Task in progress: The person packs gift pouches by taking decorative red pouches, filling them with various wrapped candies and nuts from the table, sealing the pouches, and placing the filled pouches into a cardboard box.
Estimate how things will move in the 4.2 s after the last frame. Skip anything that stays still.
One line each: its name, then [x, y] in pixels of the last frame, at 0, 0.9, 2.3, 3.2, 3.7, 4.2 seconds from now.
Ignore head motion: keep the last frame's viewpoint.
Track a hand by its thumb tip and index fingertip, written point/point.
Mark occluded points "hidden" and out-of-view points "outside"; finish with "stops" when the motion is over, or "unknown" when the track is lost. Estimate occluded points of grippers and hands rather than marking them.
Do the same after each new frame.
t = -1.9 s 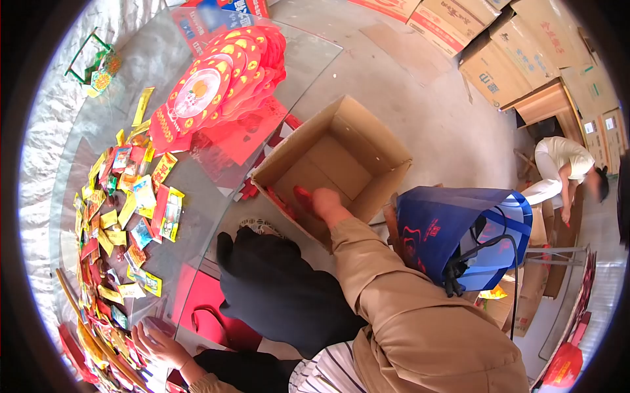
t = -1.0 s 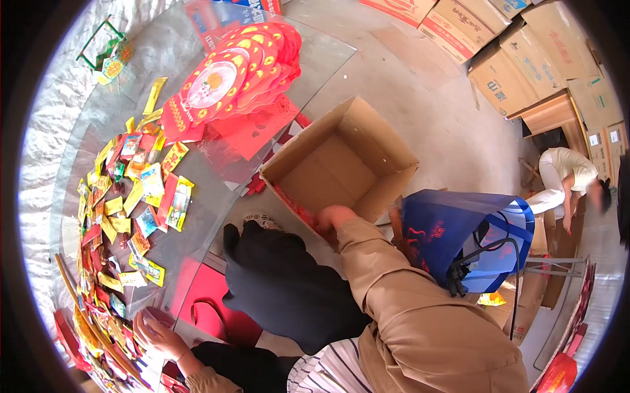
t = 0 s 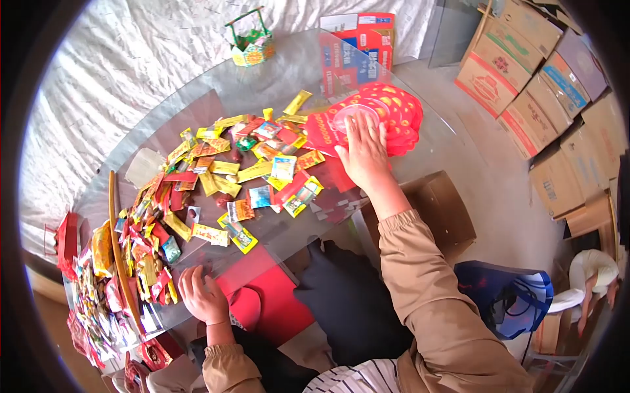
red decorative gift pouch with clear window: [349, 120] [349, 125] [222, 284] [199, 309] [201, 318] [207, 326]
left hand: [205, 278]/[200, 268] [205, 279]/[199, 271] [189, 282]/[183, 266] [161, 321]/[188, 276] [166, 323]/[195, 284] [171, 329]/[202, 290]
right hand: [342, 146]/[350, 123] [353, 140]/[356, 136] [207, 256]/[214, 253] [181, 287]/[167, 268] [186, 301]/[161, 280] [184, 302]/[168, 290]

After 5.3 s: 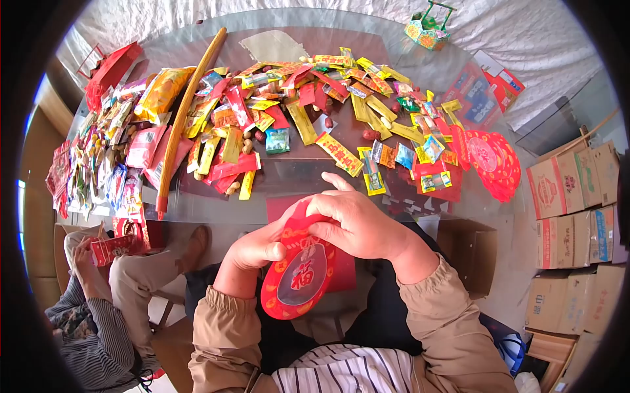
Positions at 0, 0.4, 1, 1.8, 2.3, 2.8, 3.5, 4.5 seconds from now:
red decorative gift pouch with clear window: [298, 265] [286, 270] [279, 229] [302, 223] [306, 210] [293, 203] [294, 184] [301, 165]
left hand: [282, 253]/[321, 203] [289, 268]/[321, 215] [217, 223]/[263, 174] [284, 210]/[284, 203] [247, 203]/[250, 201] [243, 202]/[242, 198] [239, 198]/[237, 194] [256, 195]/[252, 180]
right hand: [310, 232]/[312, 220] [309, 256]/[307, 245] [319, 211]/[316, 208] [325, 210]/[337, 208] [340, 191]/[356, 196] [332, 190]/[337, 193] [351, 178]/[339, 176] [367, 170]/[352, 156]

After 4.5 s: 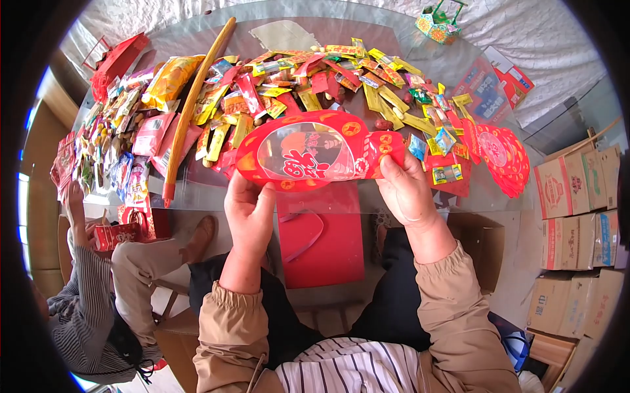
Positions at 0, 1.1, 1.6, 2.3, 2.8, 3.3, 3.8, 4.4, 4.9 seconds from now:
red decorative gift pouch with clear window: [315, 150] [309, 140] [316, 164] [300, 249] [313, 258] [330, 256] [335, 255] [355, 267] [341, 241]
left hand: [268, 181]/[263, 166] [315, 187]/[314, 172] [308, 190]/[308, 178] [307, 246]/[326, 206] [320, 257]/[334, 208] [331, 252]/[338, 207] [342, 260]/[352, 217] [363, 280]/[372, 245] [344, 253]/[353, 221]
right hand: [383, 157]/[368, 143] [390, 156]/[375, 132] [394, 158]/[376, 135] [323, 243]/[324, 241] [330, 254]/[338, 245] [340, 240]/[348, 229] [344, 169]/[344, 162] [330, 129]/[326, 111] [329, 96]/[324, 74]

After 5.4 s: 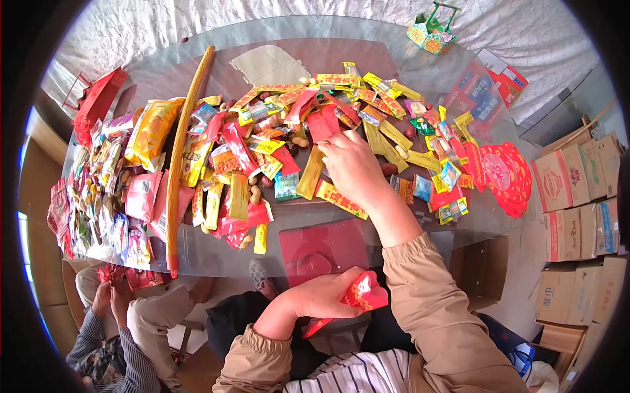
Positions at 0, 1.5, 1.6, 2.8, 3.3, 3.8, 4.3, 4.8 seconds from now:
red decorative gift pouch with clear window: [352, 300] [333, 320] [333, 321] [345, 319] [350, 316] [343, 314] [341, 311] [346, 306]
handful of peanuts: hidden [253, 204] [262, 203] [308, 187] [349, 169] [362, 159] [357, 258] hidden
left hand: [361, 314]/[366, 276] [341, 332]/[340, 296] [340, 333]/[339, 297] [353, 332]/[350, 294] [358, 329]/[355, 294] [347, 323]/[360, 271] [345, 321]/[351, 263] [349, 317]/[355, 261]
right hand: [327, 159]/[322, 147] [259, 214]/[253, 199] [273, 208]/[264, 197] [307, 198]/[304, 188] [360, 168]/[355, 161] [363, 164]/[356, 153] [354, 237]/[340, 252] [383, 253]/[355, 279]

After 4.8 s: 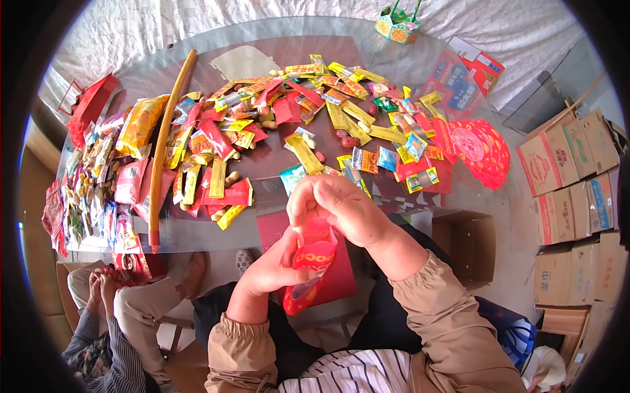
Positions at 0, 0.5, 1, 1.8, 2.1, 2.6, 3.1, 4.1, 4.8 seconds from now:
red decorative gift pouch with clear window: [310, 267] [321, 271] [323, 283] [354, 291] [360, 290] [360, 289] [361, 288] [356, 281] [351, 266]
left hand: [312, 277]/[319, 224] [323, 290]/[336, 247] [325, 300]/[324, 259] [347, 304]/[350, 276] [355, 303]/[360, 273] [359, 302]/[356, 276] [355, 302]/[361, 270] [350, 292]/[352, 266] [347, 278]/[351, 254]
right hand: [319, 183]/[302, 219] [347, 146]/[335, 163] [287, 223]/[285, 213] [287, 229]/[282, 218] [287, 227]/[281, 216] [288, 224]/[284, 217] [287, 221]/[286, 216] [381, 114]/[395, 88] [371, 112]/[380, 91]

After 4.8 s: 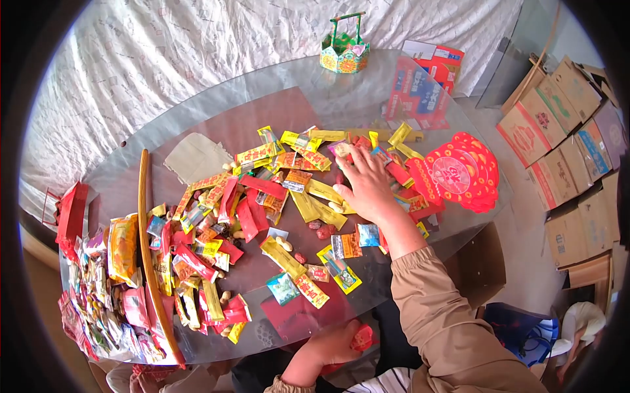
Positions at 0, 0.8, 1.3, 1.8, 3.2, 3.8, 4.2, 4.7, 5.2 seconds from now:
red decorative gift pouch with clear window: [359, 340] [362, 342] [325, 362] [312, 370] [272, 337] [286, 330] [290, 325] [305, 348] [324, 363]
pink and clear wrapped snack: [340, 149] [327, 185] [300, 282] hidden hidden hidden hidden hidden hidden
left hand: [358, 352]/[357, 327] [362, 357]/[362, 330] [331, 374]/[332, 324] [292, 368]/[307, 335] [233, 338]/[251, 311] [268, 335]/[269, 320] [263, 327]/[264, 316] [269, 332]/[272, 334] [293, 341]/[295, 338]
right hand: [338, 186]/[341, 158] [332, 195]/[329, 174] [308, 298]/[294, 271] [304, 355]/[298, 344] [298, 351]/[306, 348] [298, 338]/[289, 325] [300, 332]/[291, 319] [323, 335]/[312, 330] [316, 347]/[309, 339]

